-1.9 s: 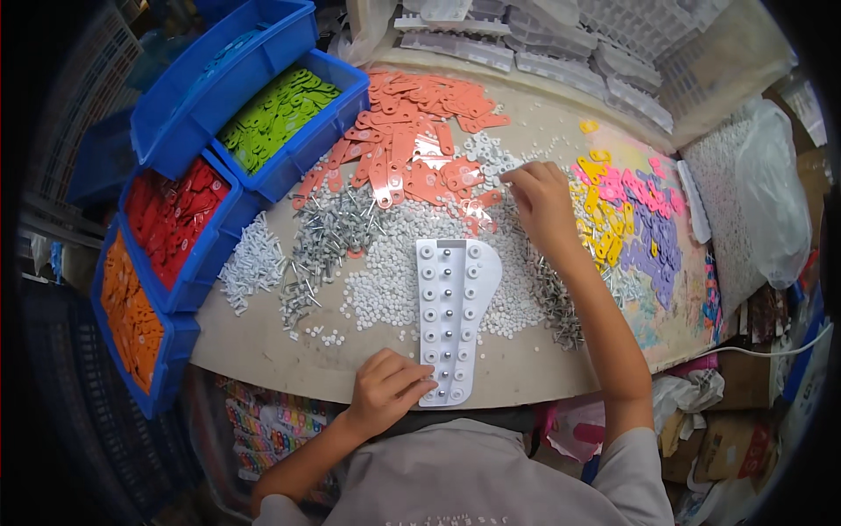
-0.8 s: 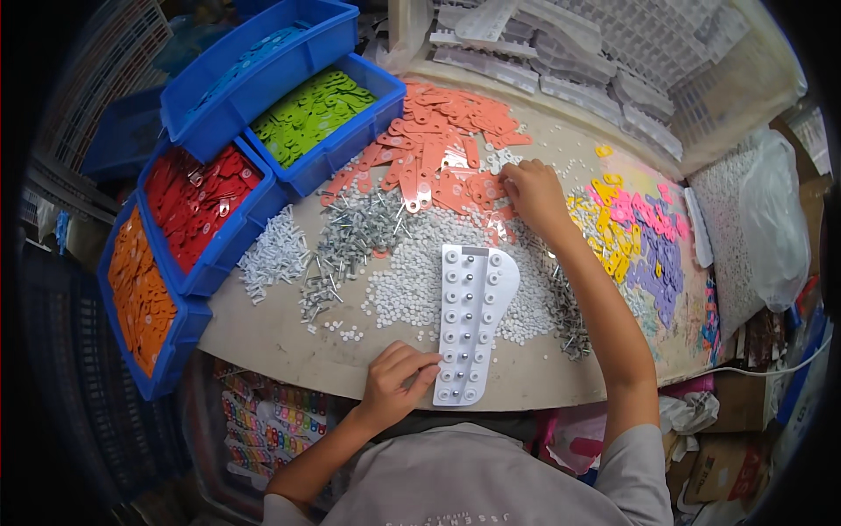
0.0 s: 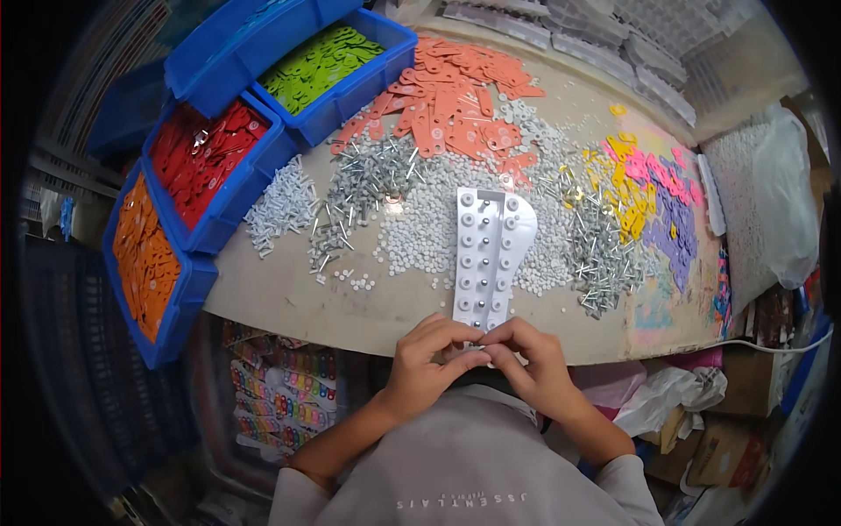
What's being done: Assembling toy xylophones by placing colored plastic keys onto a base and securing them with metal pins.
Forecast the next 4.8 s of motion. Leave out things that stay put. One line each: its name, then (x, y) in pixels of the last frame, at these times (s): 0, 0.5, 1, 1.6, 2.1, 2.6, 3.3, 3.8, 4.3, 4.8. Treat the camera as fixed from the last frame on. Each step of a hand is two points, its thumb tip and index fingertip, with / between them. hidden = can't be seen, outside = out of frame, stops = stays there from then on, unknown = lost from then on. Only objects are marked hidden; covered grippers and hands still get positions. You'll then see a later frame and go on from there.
red key: hidden hidden hidden hidden hidden hidden (257, 186) (544, 188) (537, 239) (496, 223)
orange key: hidden hidden hidden hidden hidden hidden hidden (130, 272) (291, 286) (382, 260)
left hand: (483, 356)/(477, 337) (454, 350)/(444, 348) (456, 341)/(443, 344) (459, 347)/(457, 340) (410, 300)/(409, 294) (223, 318)/(221, 313) (165, 272)/(160, 276) (132, 279)/(133, 287) (260, 257)/(270, 257) (389, 252)/(387, 233)
right hand: (487, 350)/(485, 346) (493, 341)/(499, 337) (482, 335)/(495, 336) (488, 347)/(496, 343) (423, 277)/(407, 266) (231, 173)/(237, 159) (275, 160)/(284, 173) (559, 177)/(541, 170) (534, 245)/(534, 203) (499, 225)/(506, 217)

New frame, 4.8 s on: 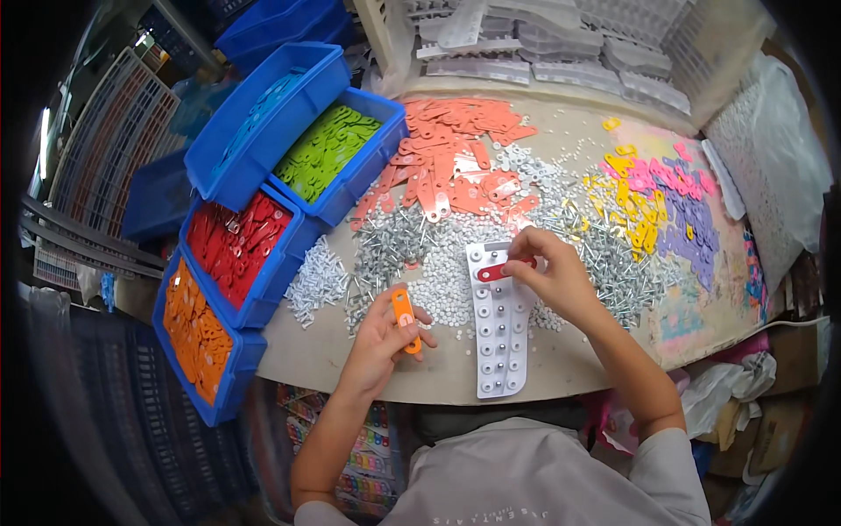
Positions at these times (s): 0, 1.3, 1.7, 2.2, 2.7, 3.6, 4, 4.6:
orange key: (406, 321) (500, 252) stops
blue key: hidden hidden hidden hidden (254, 137) (243, 101) (452, 273) (485, 311)
green key: hidden hidden hidden hidden hidden (537, 251) (519, 335) (519, 352)
left hand: (412, 312)/(409, 294) (493, 254)/(483, 229) (321, 113)/(302, 95) (269, 154)/(269, 141) (256, 124)/(254, 128) (241, 106)/(245, 107) (442, 265)/(445, 267) (253, 113)/(253, 105)
right hand: (509, 270)/(514, 262) (498, 272)/(518, 225) (508, 269)/(516, 230) (369, 172)/(364, 153) (361, 164)/(364, 155) (549, 245)/(550, 242) (513, 289)/(504, 283) (512, 312)/(512, 324)

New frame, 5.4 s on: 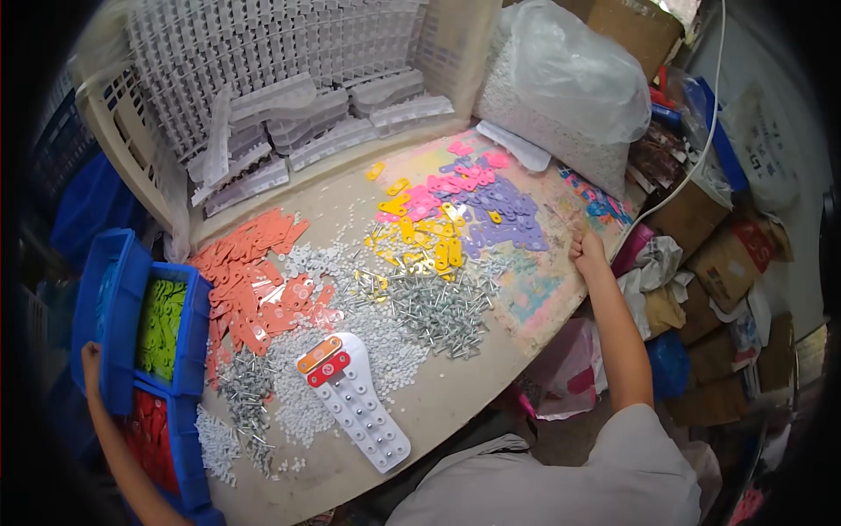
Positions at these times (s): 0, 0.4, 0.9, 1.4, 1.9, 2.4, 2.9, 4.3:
green key: (487, 304) (519, 262) (371, 381) (347, 403) stops
blue key: hidden (129, 318) (301, 397) (323, 390) (343, 385) stops
left hand: (98, 285)/(98, 280) (120, 336)/(118, 321) (293, 410)/(297, 403) (314, 400)/(312, 401) (336, 387)/(327, 390) (329, 379)/(318, 377) (217, 337)/(220, 343) (357, 411)/(349, 409)
right hand: (579, 220)/(575, 223) (526, 258)/(522, 253) (391, 368)/(391, 364) (360, 393)/(354, 375) (361, 393)/(357, 352) (367, 389)/(361, 348) (361, 394)/(358, 360) (426, 284)/(419, 284)

